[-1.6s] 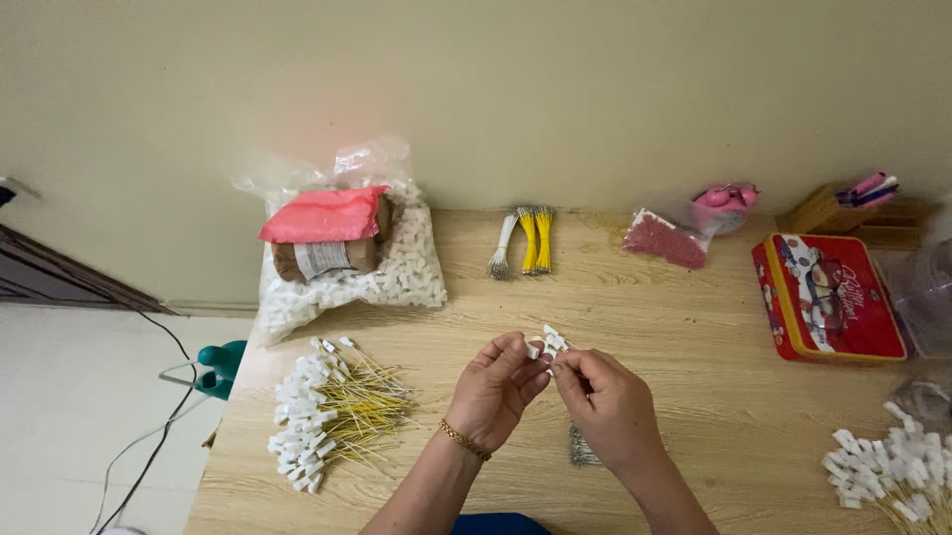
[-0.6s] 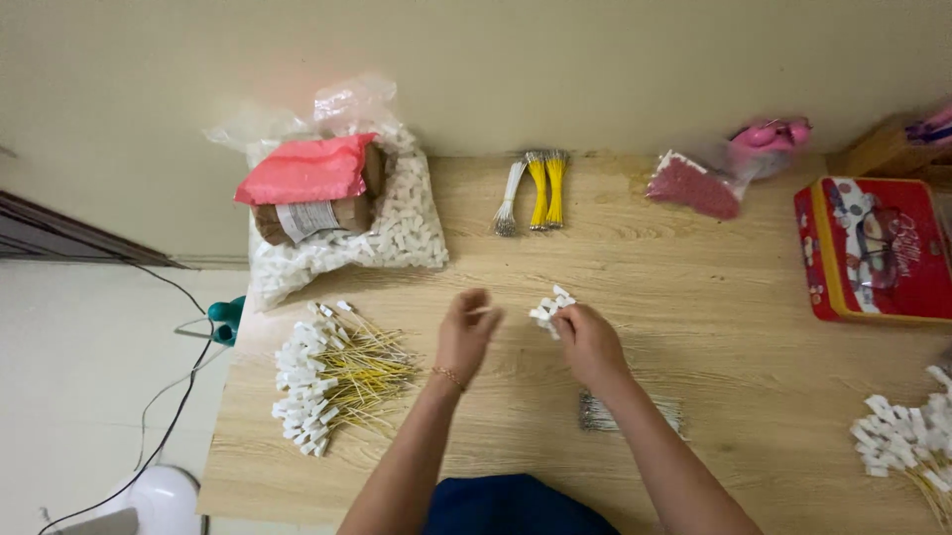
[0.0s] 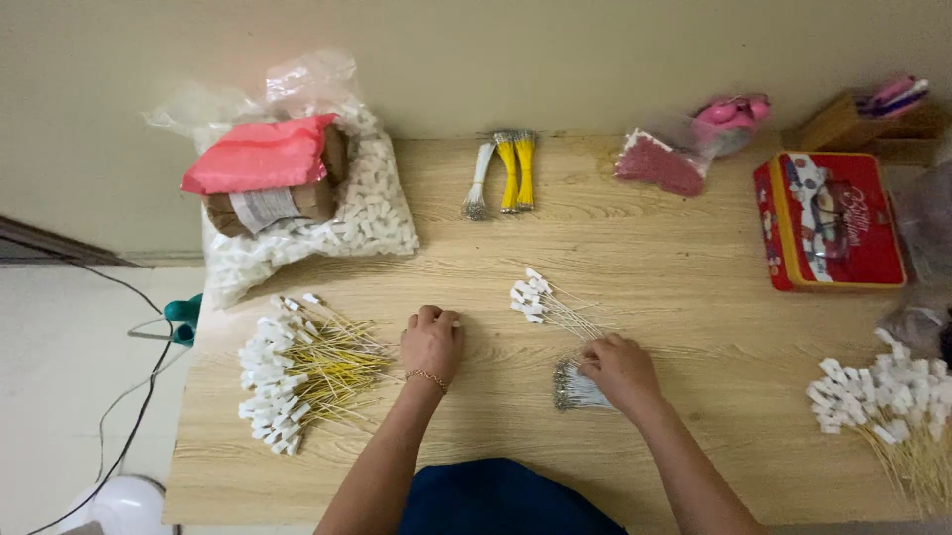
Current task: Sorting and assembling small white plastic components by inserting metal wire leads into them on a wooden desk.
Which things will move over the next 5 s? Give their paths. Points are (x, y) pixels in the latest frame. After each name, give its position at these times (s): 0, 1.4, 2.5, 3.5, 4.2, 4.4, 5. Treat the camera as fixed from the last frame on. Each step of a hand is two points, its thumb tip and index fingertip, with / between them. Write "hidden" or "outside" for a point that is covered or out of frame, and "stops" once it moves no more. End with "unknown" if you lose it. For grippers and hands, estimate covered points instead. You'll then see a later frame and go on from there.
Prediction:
thin white wire lead: hidden (557, 320) (559, 337) (536, 326) (538, 323) hidden hidden
left hand: (460, 329)/(456, 319) (533, 320)/(537, 324) (507, 302)/(518, 316) (504, 302)/(501, 321) (509, 302)/(510, 321) (470, 320)/(453, 312) (484, 333)/(473, 318)
right hand: (578, 370)/(586, 355) (555, 328)/(557, 330) (544, 342)/(554, 332) (531, 331)/(536, 327) (538, 329)/(541, 321) (546, 305)/(547, 302) (542, 321)/(539, 324)

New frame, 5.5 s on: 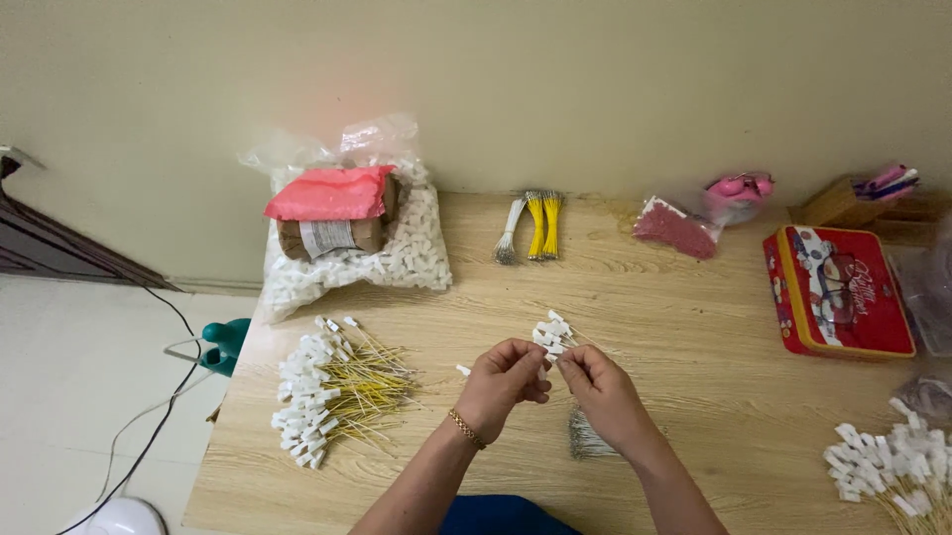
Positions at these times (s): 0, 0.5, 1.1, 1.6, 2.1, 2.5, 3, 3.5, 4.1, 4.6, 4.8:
small white plastic connector: (463, 369) (463, 369) (463, 369) (463, 369) (463, 369) (463, 369) hidden hidden (529, 351) (538, 356) (540, 358)
left hand: (536, 353)/(542, 356) (541, 353)/(544, 359) (537, 347)/(542, 353) (516, 336)/(531, 334) (524, 337)/(532, 344) (525, 340)/(533, 349) (478, 356)/(472, 345) (462, 385)/(460, 378) (518, 350)/(525, 337) (530, 357)/(537, 347) (530, 359)/(537, 350)
right hand: (564, 361)/(559, 366) (560, 364)/(558, 367) (557, 364)/(554, 365) (558, 369)/(563, 361) (552, 372)/(557, 362) (553, 370)/(561, 364) (560, 350)/(561, 347) (567, 362)/(577, 348) (558, 381)/(564, 377) (560, 380)/(564, 376) (561, 377)/(565, 366)

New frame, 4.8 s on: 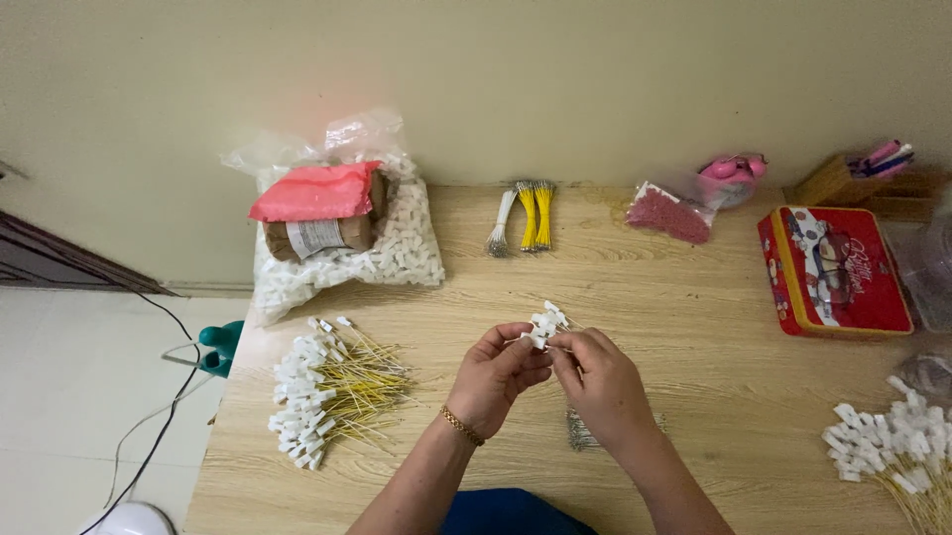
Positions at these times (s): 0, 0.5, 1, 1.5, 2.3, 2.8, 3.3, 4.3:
left hand: (523, 340)/(529, 331) (532, 344)/(536, 339) (526, 345)/(517, 329) (547, 367)/(554, 358) (513, 454)/(520, 444) (489, 479)/(487, 435) (498, 513)/(492, 438) (304, 474)/(305, 464)
right hand: (553, 355)/(557, 345) (556, 356)/(564, 353) (557, 343)/(556, 337) (574, 369)/(566, 351) (571, 438)/(580, 399) (592, 465)/(618, 430) (592, 475)/(625, 442) (471, 418)/(464, 382)

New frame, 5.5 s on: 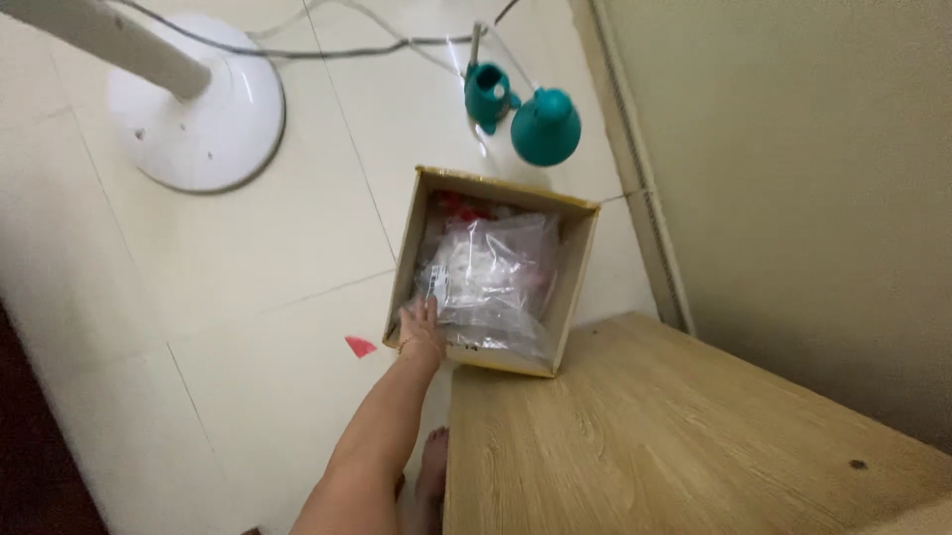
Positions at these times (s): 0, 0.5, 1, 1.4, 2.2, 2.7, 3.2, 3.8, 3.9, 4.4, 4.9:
clear plastic bag: (491, 279) (503, 278) (552, 327) (597, 333) (826, 363) outside outside outside outside outside outside
heap of loose white plastic connectors: hidden hidden (515, 336) (543, 366) (814, 418) outside outside outside outside outside outside
left hand: (442, 350)/(438, 327) (458, 308)/(458, 305) (523, 294)/(524, 283) (522, 349)/(538, 291) (681, 323)/(676, 207) unknown

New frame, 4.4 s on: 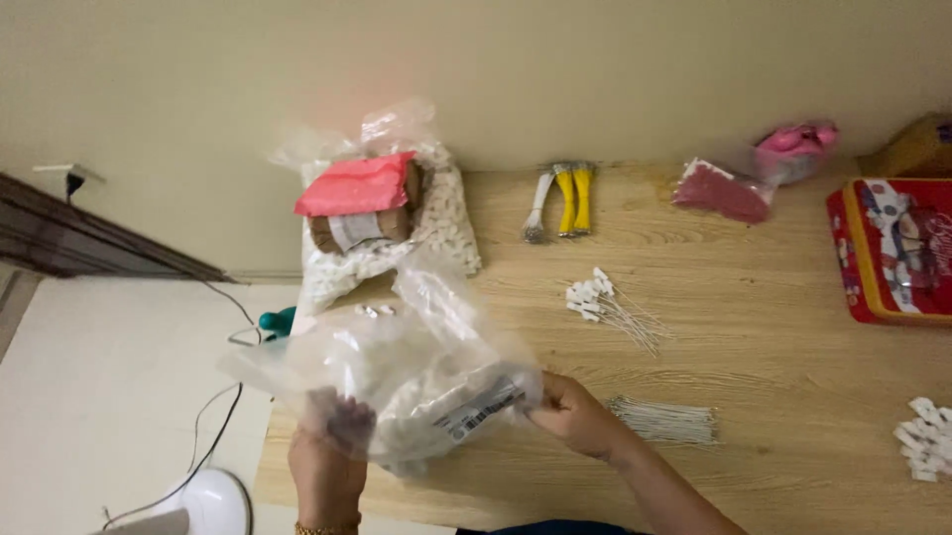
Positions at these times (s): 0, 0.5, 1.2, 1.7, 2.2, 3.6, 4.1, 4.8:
clear plastic bag: (402, 372) (444, 360) (509, 295) (490, 291) (497, 305) (564, 282) (588, 271) (613, 242)
bunch of white wires with white connectors: (608, 305) (598, 300) (666, 286) stops
heap of loose white plastic connectors: (431, 424) (462, 408) (497, 352) (483, 385) (494, 346) (536, 299) (571, 307) (590, 336)
left hand: (317, 392)/(332, 398) (357, 384)/(372, 392) (435, 295)/(454, 289) (458, 309)/(462, 312) (469, 392)/(446, 364) (460, 274)/(454, 269) (504, 225)/(497, 222) (549, 205)/(539, 196)
right hand: (526, 406)/(514, 400) (590, 325)/(600, 286) (622, 276)/(601, 244) (460, 366)/(460, 248) (493, 284)/(496, 274) (626, 220)/(608, 220) (667, 217)/(642, 213) (694, 201)/(668, 195)

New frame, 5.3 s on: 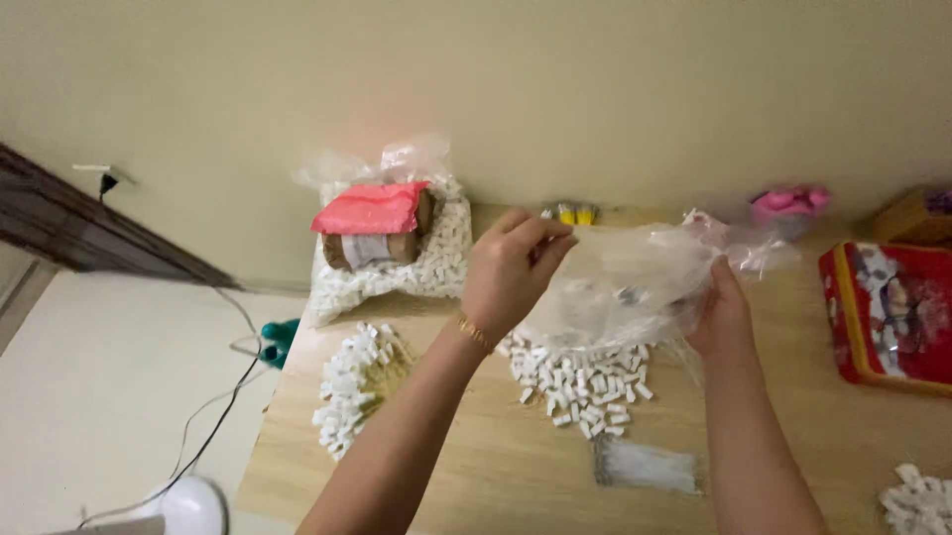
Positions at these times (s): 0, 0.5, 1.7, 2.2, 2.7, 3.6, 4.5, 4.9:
clear plastic bag: (625, 285) (637, 265) (28, 475) (255, 420) (255, 420) hidden hidden hidden
bunch of white wires with white connectors: (665, 340) (665, 340) hidden hidden hidden (692, 356) (697, 352) (743, 360)
heap of loose white plastic connectors: (580, 377) (580, 377) (580, 377) (580, 377) (580, 377) (580, 377) (577, 360) (563, 360)
left hand: (570, 241)/(561, 233) (555, 234)/(539, 210) (79, 466)/(30, 502) (268, 424)/(210, 425) (267, 416)/(291, 424) (549, 486)/(555, 470) (699, 447)/(702, 400) (643, 402)/(648, 366)
right hand: (722, 254)/(692, 241) (738, 234)/(708, 222) unknown

